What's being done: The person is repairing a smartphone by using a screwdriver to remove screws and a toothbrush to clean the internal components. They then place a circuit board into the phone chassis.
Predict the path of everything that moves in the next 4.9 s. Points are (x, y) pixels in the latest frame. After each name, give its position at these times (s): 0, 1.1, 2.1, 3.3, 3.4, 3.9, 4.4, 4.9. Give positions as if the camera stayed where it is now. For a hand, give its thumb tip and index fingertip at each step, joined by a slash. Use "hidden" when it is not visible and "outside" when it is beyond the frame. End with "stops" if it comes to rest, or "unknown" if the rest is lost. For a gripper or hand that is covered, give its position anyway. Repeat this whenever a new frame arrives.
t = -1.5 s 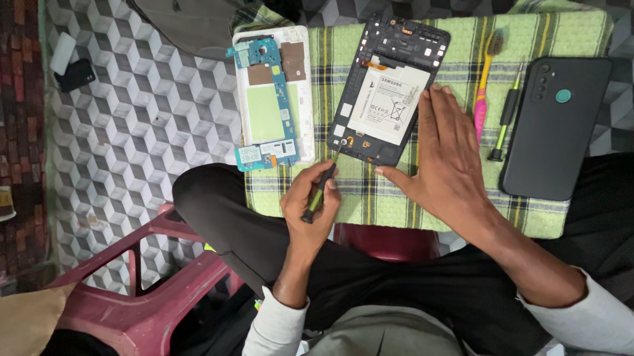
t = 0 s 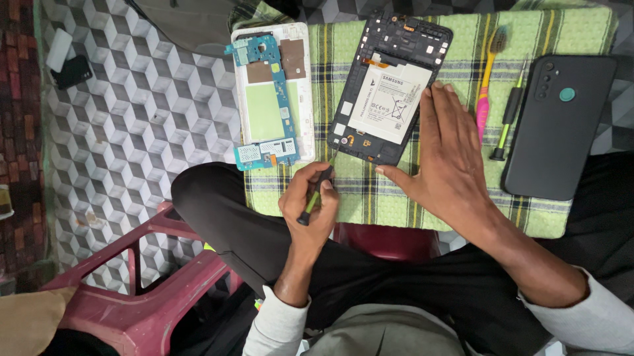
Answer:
black and green screwdriver: (316, 194) (338, 206) (342, 207) stops
left hand: (326, 180)/(323, 164) (347, 189)/(347, 177) stops

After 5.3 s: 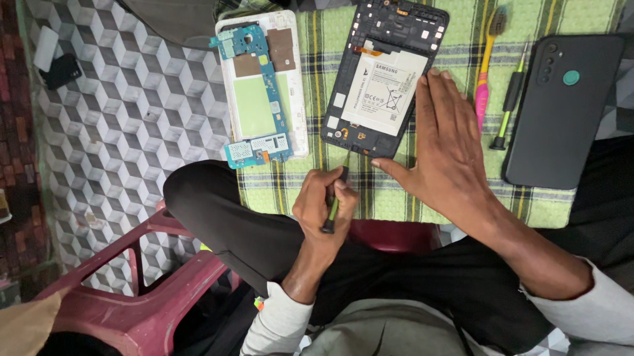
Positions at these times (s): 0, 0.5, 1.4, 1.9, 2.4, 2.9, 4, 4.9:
left hand: (338, 180)/(338, 170) (341, 178)/(340, 168) (349, 183)/(344, 174) (346, 184)/(342, 175) (338, 182)/(334, 174) (346, 184)/(343, 174) (337, 186)/(340, 177) (352, 175)/(349, 161)

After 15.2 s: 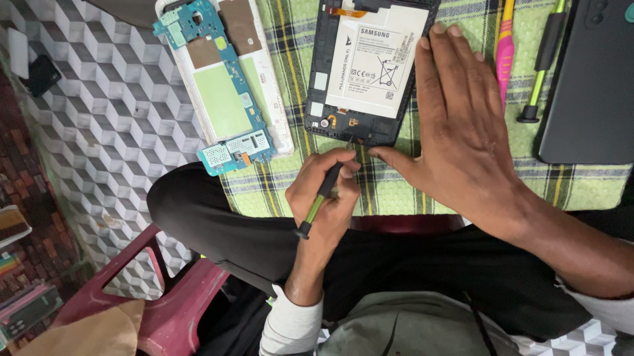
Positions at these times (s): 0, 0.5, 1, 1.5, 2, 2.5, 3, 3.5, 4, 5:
black and green screwdriver: (323, 193) (320, 192) (309, 195) (341, 181) (334, 162) stops
black phone chassis with Samsung battery: (372, 47) (376, 47) (383, 34) (389, 32) (388, 29) stops
left hand: (346, 167)/(347, 149) (346, 171)/(348, 154) (332, 176)/(325, 160) (364, 176)/(372, 152) (366, 154)/(368, 133) stops
right hand: (380, 156)/(427, 47) (383, 154)/(430, 44) (404, 143)/(440, 38) (435, 127)/(441, 40) (434, 126)/(441, 39) (433, 124)/(436, 42) stops

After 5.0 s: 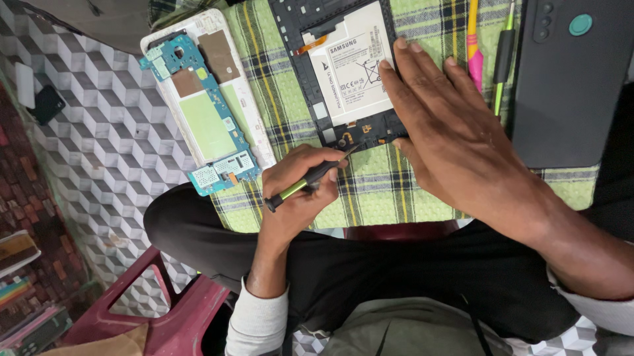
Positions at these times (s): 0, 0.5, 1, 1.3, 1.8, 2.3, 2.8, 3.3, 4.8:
black phone chassis with Samsung battery: (345, 54) (344, 54) (344, 55) (344, 55) (345, 54) (345, 54) (344, 55) (345, 53) (347, 70)
left hand: (337, 171)/(339, 153) (337, 169)/(338, 153) (339, 168)/(340, 152) (337, 168)/(339, 153) (338, 167)/(339, 151) (339, 167)/(341, 152) (338, 167)/(340, 151) (337, 166)/(339, 150) (277, 161)/(290, 121)
right hand: (398, 140)/(391, 68) (398, 140)/(390, 68) (399, 140)/(391, 68) (399, 139)/(391, 67) (399, 139)/(391, 67) (399, 139)/(391, 68) (399, 139)/(391, 67) (400, 138)/(391, 67) (395, 154)/(392, 92)

